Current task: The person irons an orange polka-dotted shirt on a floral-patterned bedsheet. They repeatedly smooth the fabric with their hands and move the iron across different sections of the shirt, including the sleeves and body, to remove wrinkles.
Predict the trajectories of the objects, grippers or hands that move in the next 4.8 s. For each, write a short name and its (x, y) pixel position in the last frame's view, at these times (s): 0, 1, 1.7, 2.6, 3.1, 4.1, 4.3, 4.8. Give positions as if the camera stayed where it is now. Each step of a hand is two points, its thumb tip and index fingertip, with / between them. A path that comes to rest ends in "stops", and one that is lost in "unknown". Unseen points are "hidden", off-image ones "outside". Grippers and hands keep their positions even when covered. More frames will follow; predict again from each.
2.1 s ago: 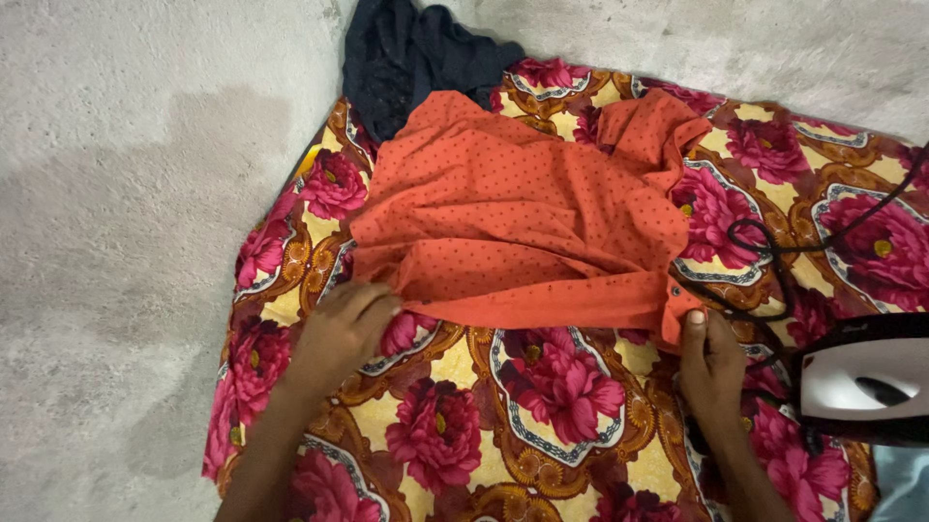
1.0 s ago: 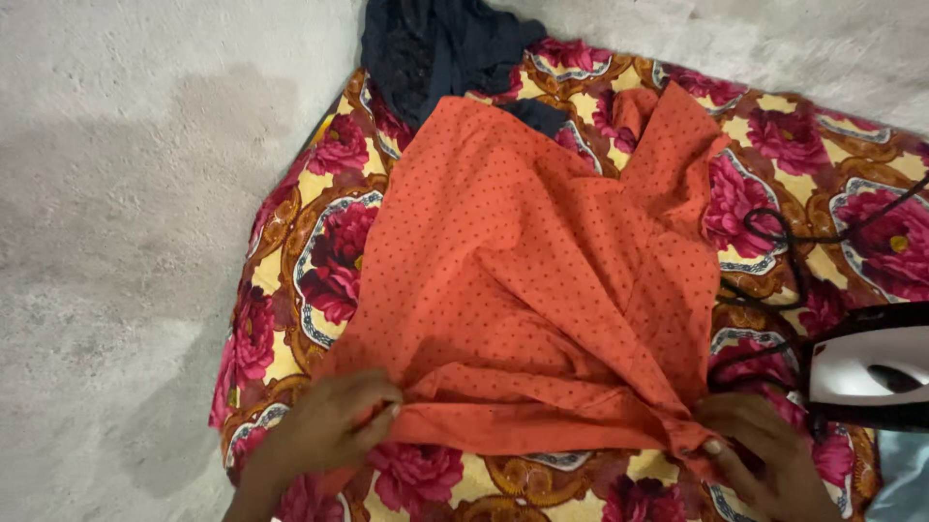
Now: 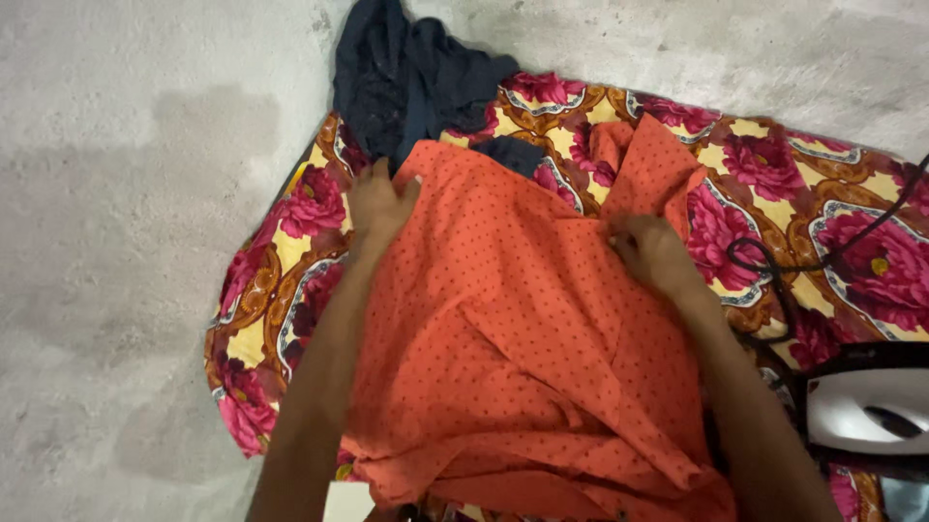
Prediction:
orange polka-dotted shirt: (525, 334) (522, 296) (531, 308) (536, 313) (535, 311) (534, 303) (533, 308) (523, 310)
left hand: (418, 179)/(385, 160) (396, 148)/(391, 137) (396, 157)/(392, 151) (550, 481)/(535, 403) (528, 470)/(539, 445) (554, 464)/(543, 431) (512, 455)/(493, 414) (338, 384)/(309, 372)
right hand: (614, 238)/(617, 222) (631, 168)/(641, 164) (619, 201)/(622, 168) (638, 470)/(638, 407) (638, 472)/(636, 439) (622, 490)/(638, 433) (613, 474)/(627, 420) (522, 481)/(521, 420)

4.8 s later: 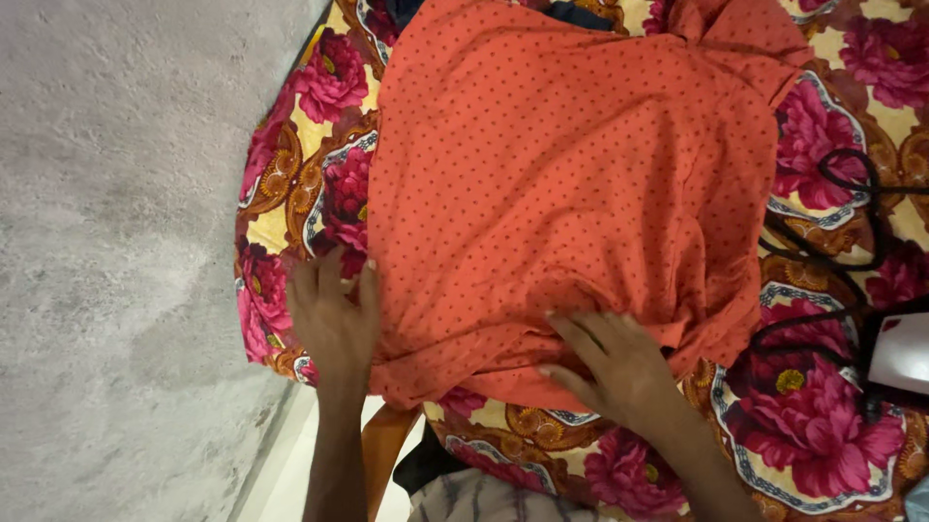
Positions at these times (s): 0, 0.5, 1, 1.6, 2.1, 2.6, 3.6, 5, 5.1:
orange polka-dotted shirt: (569, 203) (572, 203) (570, 201) (568, 203) (560, 202) (561, 201) (549, 200) (560, 169) (563, 181)
left hand: (368, 266)/(340, 251) (373, 270)/(353, 273) (364, 274)/(354, 274) (367, 265)/(357, 267) (351, 268)/(342, 266) (348, 267)/(340, 263) (371, 247)/(349, 236) outside outside
right hand: (549, 374)/(554, 316) (546, 387)/(552, 369) (545, 384)/(553, 365) (542, 376)/(550, 346) (539, 376)/(545, 342) (540, 385)/(543, 352) (534, 16)/(532, 0) (527, 2)/outside (528, 2)/outside

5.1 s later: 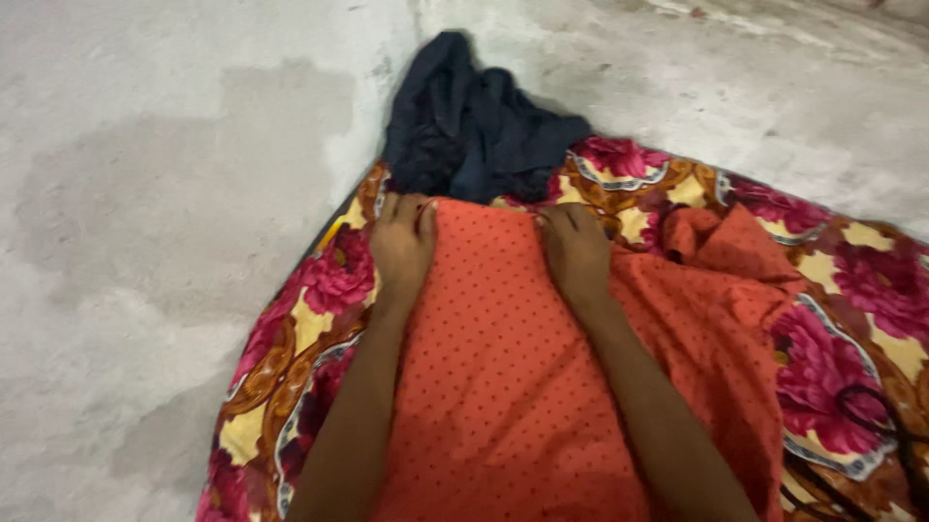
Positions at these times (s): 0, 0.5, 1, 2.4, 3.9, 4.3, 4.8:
orange polka-dotted shirt: (573, 391) (564, 412) (565, 444) (582, 502) stops
white and black electric iron: outside outside outside outside (869, 507) (550, 456) (533, 438)
left hand: (432, 203)/(425, 203) (438, 209)/(432, 206) (445, 213)/(441, 211) outside outside outside/(562, 469) (446, 506)/(377, 441)
right hand: (540, 221)/(545, 212) (558, 236)/(558, 219) (674, 329)/(680, 301) outside outside (596, 515)/(599, 482) (527, 437)/(554, 420)

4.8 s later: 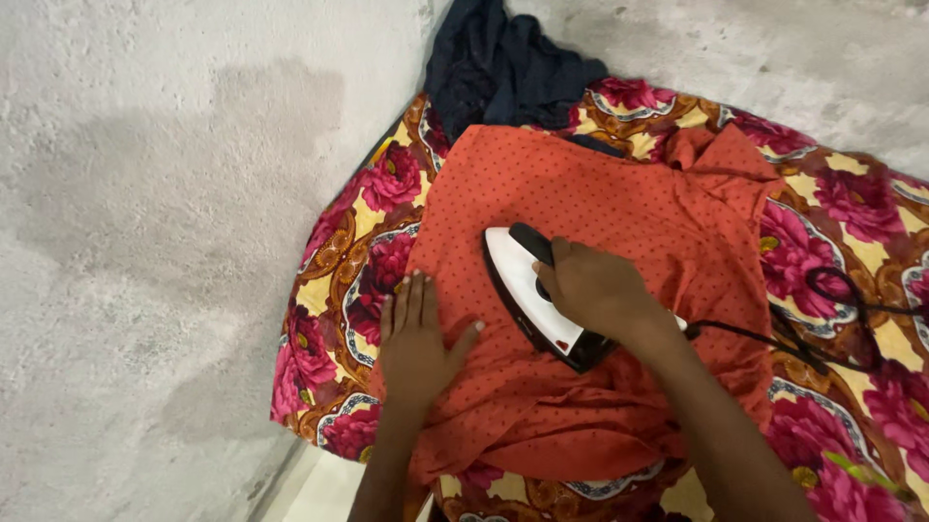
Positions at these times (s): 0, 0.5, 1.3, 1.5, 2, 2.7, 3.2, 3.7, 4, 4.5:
orange polka-dotted shirt: (581, 304) (581, 304) (568, 286) (567, 280) (575, 287) (563, 272) (557, 286) stops
white and black electric iron: (544, 294) (498, 247) (525, 287) (505, 279) (463, 247) (571, 331) (565, 327) (487, 314) (471, 279) (486, 223)
left hand: (477, 324)/(425, 276) (446, 314)/(395, 276) (403, 224)/(395, 222) (403, 226)/(395, 226) (399, 224)/(392, 224) (399, 219)/(392, 221) (396, 225)/(389, 224) (389, 321)/(374, 287) (389, 327)/(381, 290) (390, 330)/(389, 296)
right hand: (542, 267)/(563, 264) (482, 217)/(516, 204) (510, 270)/(539, 252) (486, 257)/(517, 240) (437, 210)/(473, 204) (560, 318)/(586, 295) (553, 326)/(578, 297) (461, 311)/(499, 282) (442, 261)/(488, 245) (461, 198)/(504, 192)

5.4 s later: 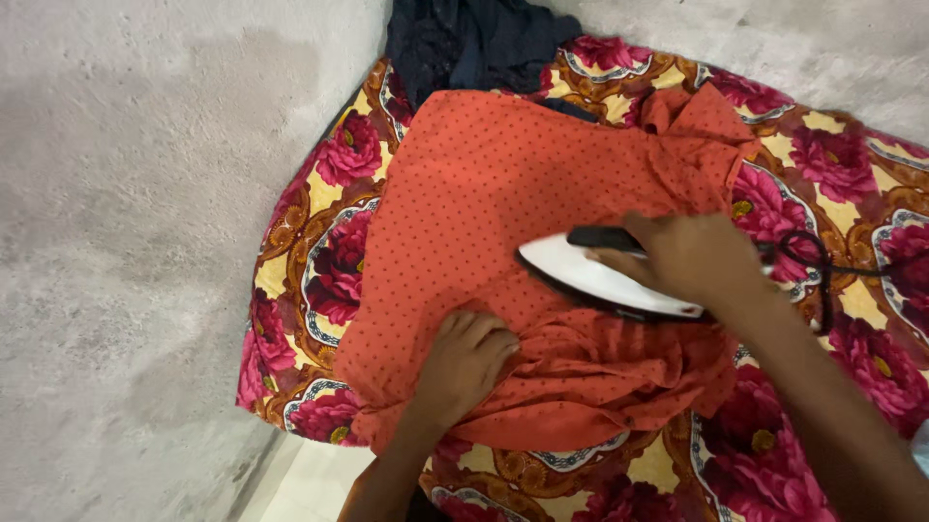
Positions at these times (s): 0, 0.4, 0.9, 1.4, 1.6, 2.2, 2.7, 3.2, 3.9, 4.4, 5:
orange polka-dotted shirt: (544, 268) (536, 262) (549, 269) (555, 268) (556, 265) (555, 262) (557, 268) (541, 295) stops
white and black electric iron: (613, 274) (622, 304) (588, 309) (603, 315) (597, 312) (571, 310) (631, 318) (631, 317) (600, 246) (579, 196) (572, 309)
left hand: (512, 351)/(512, 342) (509, 357)/(506, 349) (480, 312)/(478, 303) (410, 208)/(393, 206) (404, 203)/(390, 205) (399, 201)/(386, 206) (402, 202)/(388, 206) (472, 180)/(449, 159) (546, 212)/(532, 142) (520, 178)/(523, 136) (498, 167)/(499, 131)
right hand: (599, 262)/(644, 240) (615, 300)/(643, 270) (578, 305)/(612, 280) (597, 313)/(634, 288) (598, 316)/(626, 284) (560, 305)/(608, 287) (623, 279)/(677, 304) (625, 274)/(672, 293) (596, 200)/(638, 226) (571, 142)/(612, 161) (551, 292)/(595, 282)

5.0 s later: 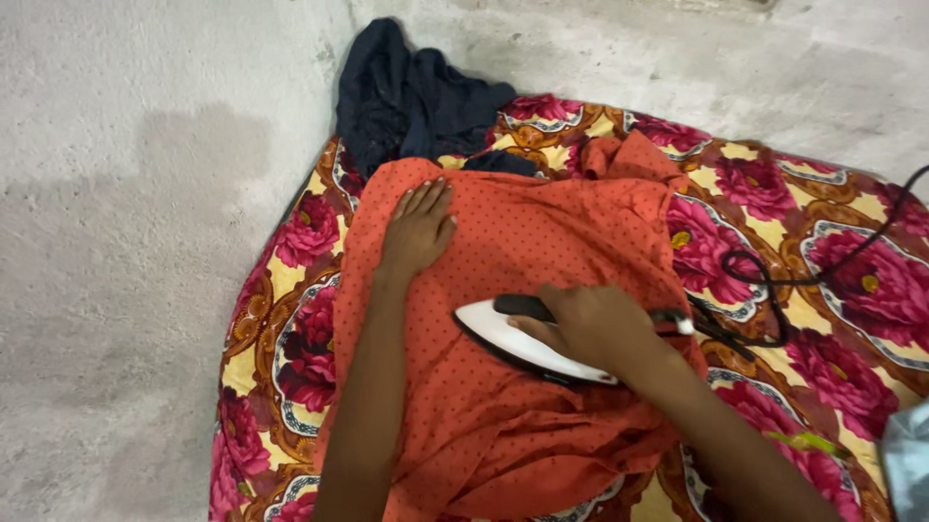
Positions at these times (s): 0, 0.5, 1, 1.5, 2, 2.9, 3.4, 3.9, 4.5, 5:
orange polka-dotted shirt: (511, 334) (511, 334) (511, 334) (511, 334) (511, 334) (518, 307) (517, 302) (523, 280) stops
white and black electric iron: (537, 339) (508, 309) (518, 255) (593, 300) (595, 333) (650, 356) (620, 361) (615, 323) (763, 153) (776, 150)
left hand: (452, 218)/(447, 185) (444, 217)/(447, 188) (429, 219)/(442, 185) (434, 217)/(446, 186) (497, 250)/(478, 229) (483, 280)/(472, 282) (480, 275)/(469, 278) (499, 261)/(486, 258) (588, 336)/(590, 297) (600, 367)/(610, 311)
right hand: (515, 326)/(554, 311) (488, 285)/(531, 285) (500, 210)/(541, 221) (580, 256)/(623, 269) (580, 313)/(623, 298) (657, 360)/(690, 327) (619, 361)/(655, 331) (608, 309)/(659, 294) (794, 172)/(787, 192) (777, 194)/(789, 196)

